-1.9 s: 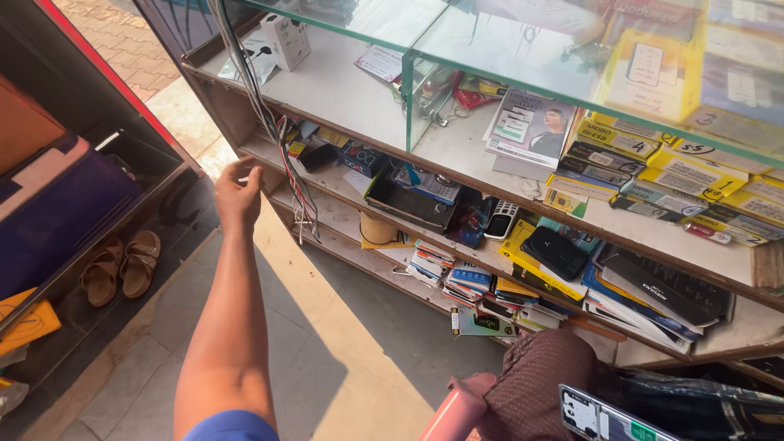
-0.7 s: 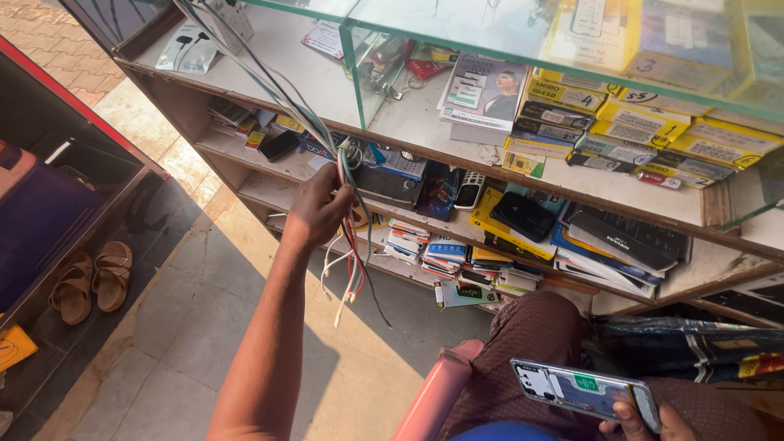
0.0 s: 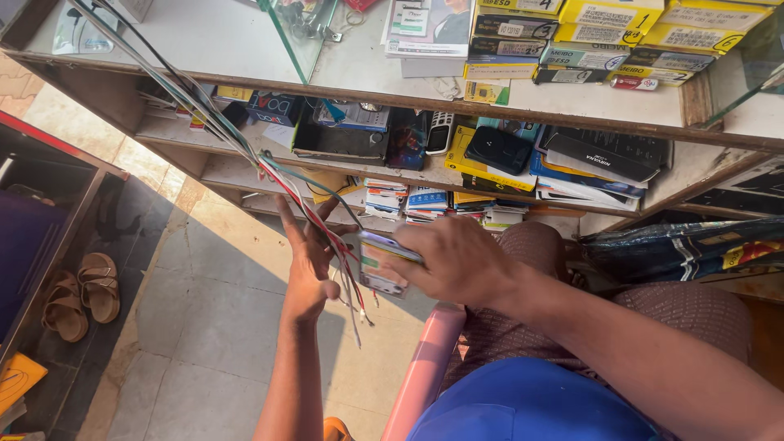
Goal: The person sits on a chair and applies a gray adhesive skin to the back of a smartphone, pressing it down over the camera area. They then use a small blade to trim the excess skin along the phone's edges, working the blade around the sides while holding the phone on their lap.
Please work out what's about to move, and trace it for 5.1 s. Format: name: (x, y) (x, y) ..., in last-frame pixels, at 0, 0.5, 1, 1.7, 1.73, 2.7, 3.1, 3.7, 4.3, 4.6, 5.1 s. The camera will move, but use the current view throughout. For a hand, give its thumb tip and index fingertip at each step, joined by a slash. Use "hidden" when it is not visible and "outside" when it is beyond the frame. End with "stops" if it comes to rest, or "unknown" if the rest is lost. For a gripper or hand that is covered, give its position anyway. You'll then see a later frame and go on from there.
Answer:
smartphone with exposed battery: (392, 249) (325, 250) (299, 268) (366, 310) (366, 310) (378, 304) (382, 301) (369, 325) (355, 299) stops
bunch of charging cables: (288, 190) (286, 181) (266, 192) (223, 167) stops
light blue charging cable: (321, 186) (321, 187) (345, 210) (369, 195) (370, 195) (375, 191) (379, 193) (345, 176) (283, 165) (289, 161) (297, 160)
left hand: (339, 292)/(281, 194) (366, 277)/(337, 219) (337, 285)/(312, 231) (379, 333)/(353, 289) (380, 333)/(354, 290) (384, 331)/(359, 289) (391, 333)/(363, 286) (388, 323)/(394, 272) (326, 294)/(375, 247) (326, 295)/(379, 244) (329, 298)/(389, 241)
right hand: (389, 264)/(416, 257) (352, 190)/(336, 188) (409, 270)/(421, 264) (396, 285)/(399, 264) (396, 285)/(400, 264) (399, 270)/(409, 256) (403, 271)/(413, 255) (412, 244)/(409, 246) (421, 263)/(419, 263) (429, 268)/(423, 270) (433, 276)/(430, 277)

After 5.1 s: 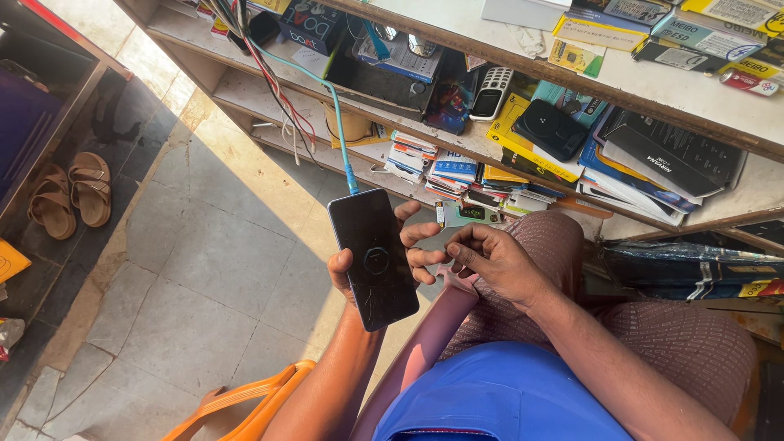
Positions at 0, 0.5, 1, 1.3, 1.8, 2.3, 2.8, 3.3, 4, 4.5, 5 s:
smartphone with exposed battery: (374, 260) (374, 261) (378, 261) (377, 261) (379, 259) (378, 261) (385, 261) (386, 257) stops
light blue charging cable: (333, 93) (332, 96) (349, 95) (348, 97) (351, 95) (364, 105) (374, 107) (355, 119) (366, 117) stops
left hand: (342, 252)/(413, 204) (344, 253)/(416, 204) (350, 254)/(420, 205) (347, 254)/(419, 205) (349, 253)/(419, 205) (346, 252)/(424, 220) (348, 247)/(437, 229) (351, 241)/(440, 220) (358, 246)/(441, 219) stops
right hand: (450, 250)/(445, 249) (454, 251)/(450, 251) (457, 252)/(452, 252) (457, 249)/(451, 250) (456, 248)/(450, 248) (455, 250)/(449, 249) (458, 250)/(453, 250) (462, 251)/(457, 248) stops

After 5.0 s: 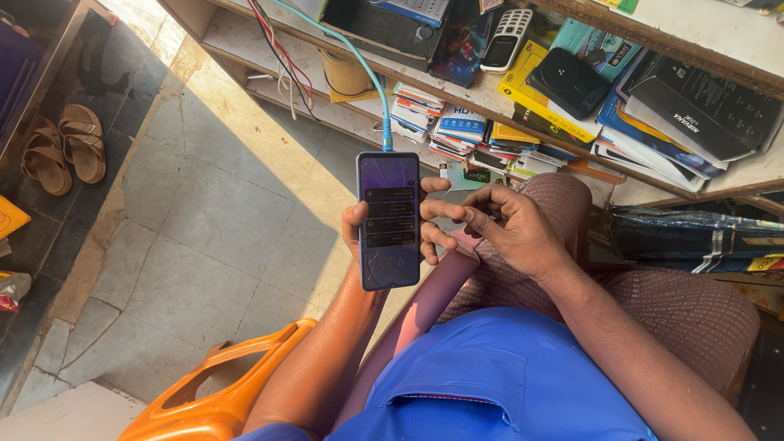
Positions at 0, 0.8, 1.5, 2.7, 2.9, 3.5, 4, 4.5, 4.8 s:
smartphone with exposed battery: (390, 220) (409, 234) (389, 211) (387, 231) (414, 229) (507, 230) (539, 236) (578, 268) (660, 292)
light blue charging cable: (358, 56) (379, 69) (370, 51) (455, 30) (455, 30) hidden hidden hidden hidden
left hand: (356, 204)/(443, 181) (424, 229)/(436, 183) (414, 230)/(374, 198) (420, 253)/(384, 218) (435, 257)/(403, 209) (488, 233)/(486, 184) (480, 203)/(494, 216) (537, 218)/(544, 230) (613, 237)/(622, 246)
right hand: (464, 218)/(461, 210) (470, 197)/(458, 195) (392, 168)/(403, 172) (399, 158)/(404, 158) (445, 159)/(425, 183) (550, 233)/(537, 223) (585, 259)/(576, 242) (577, 321)/(623, 247) (642, 335)/(710, 271)

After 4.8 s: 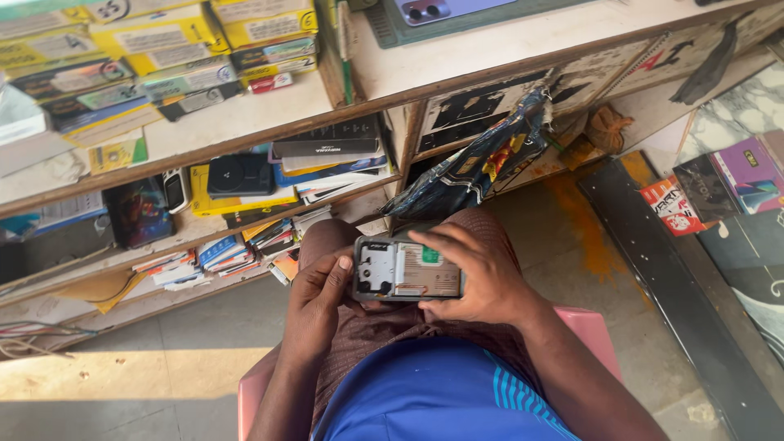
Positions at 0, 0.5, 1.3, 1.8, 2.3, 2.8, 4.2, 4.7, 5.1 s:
smartphone with exposed battery: (408, 269) (484, 204) (435, 298) (438, 302) hidden hidden (500, 273) (507, 265) (506, 266)
purple phone back cover with gray inner side: (451, 9) (451, 9) (451, 9) (451, 9) (451, 9) (451, 9) outside stops
left hand: (343, 262)/(366, 256) (374, 280)/(386, 266) (432, 351)/(411, 266) (424, 332)/(443, 252) unknown
right hand: (426, 309)/(415, 233) (487, 254)/(498, 175) (448, 329)/(440, 264) (518, 314)/(534, 278) unknown

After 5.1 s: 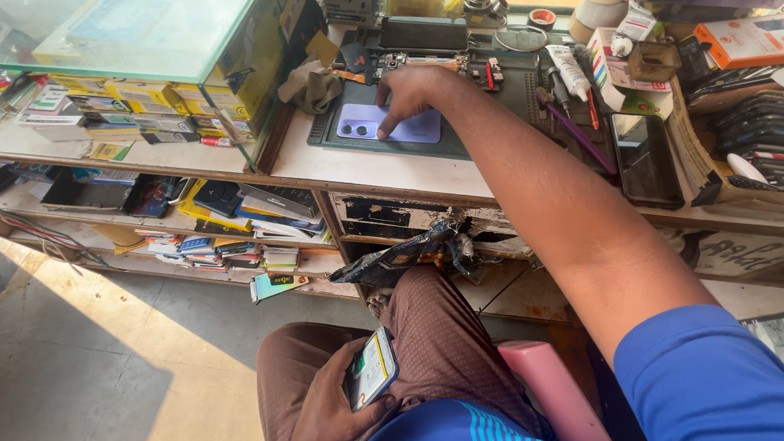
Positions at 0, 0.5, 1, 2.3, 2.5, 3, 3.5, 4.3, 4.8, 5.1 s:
smartphone with exposed battery: (369, 371) (357, 319) (366, 167) (408, 143) stops
purple phone back cover with gray inner side: (388, 124) (386, 119) (540, 76) (478, 293) (449, 307) (406, 350) (396, 351) (382, 366) (370, 370) (374, 369)
metal tweezers: (509, 154) (509, 154) (509, 154) (509, 154) (509, 154) (509, 154) (509, 154) (509, 154) (509, 154) (528, 140)
left hand: (391, 404)/(368, 339) (375, 358)/(348, 287) (377, 209)/(350, 147) (396, 222)/(387, 184) (421, 370)/(413, 305) (381, 359)/(391, 337) (397, 370)/(401, 359) (402, 374)/(403, 350) (391, 375)/(394, 347) (394, 377)/(396, 339)
right hand: (377, 148)/(378, 105) (382, 108)/(381, 87) (563, 89)/(596, 63) (475, 317)/(477, 311) (452, 341)/(448, 328) (464, 330)/(462, 305) (456, 344)/(451, 329) (445, 364)/(437, 353) (539, 177)/(541, 173) (554, 154)/(558, 146)

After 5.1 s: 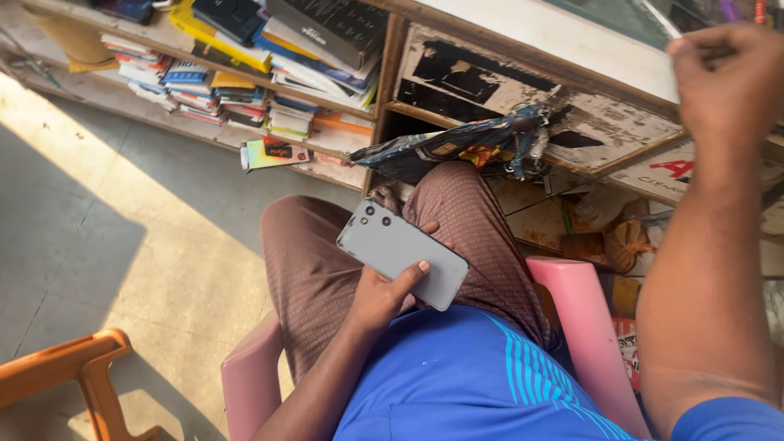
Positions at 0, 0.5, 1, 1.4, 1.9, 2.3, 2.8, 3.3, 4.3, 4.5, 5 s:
purple phone back cover with gray inner side: (402, 254) (412, 265) (417, 277) (402, 280) (388, 294) (392, 296) (393, 299) (393, 302) stops
metal tweezers: (662, 21) (546, 196) (436, 219) (434, 227) (420, 230) (419, 234) (420, 236) (418, 239) (433, 243) (429, 240) (435, 237)
left hand: (425, 265)/(429, 228) (425, 275)/(441, 244) (415, 263)/(438, 253) (392, 241)/(405, 218) (394, 250)/(415, 227) (397, 251)/(419, 227) (400, 253)/(422, 230) (404, 256)/(426, 236) (405, 258)/(421, 248) (402, 257)/(419, 246) (410, 257)/(420, 261)
right hand: (681, 48)/(690, 39) (539, 180)/(540, 168) (441, 232)/(439, 212) (430, 240)/(428, 220) (433, 239)/(430, 223) (437, 243)/(434, 230) (436, 244)/(436, 235) (438, 248)/(434, 238) (432, 248)/(433, 241) (430, 248)/(431, 237) (424, 247)/(422, 229)

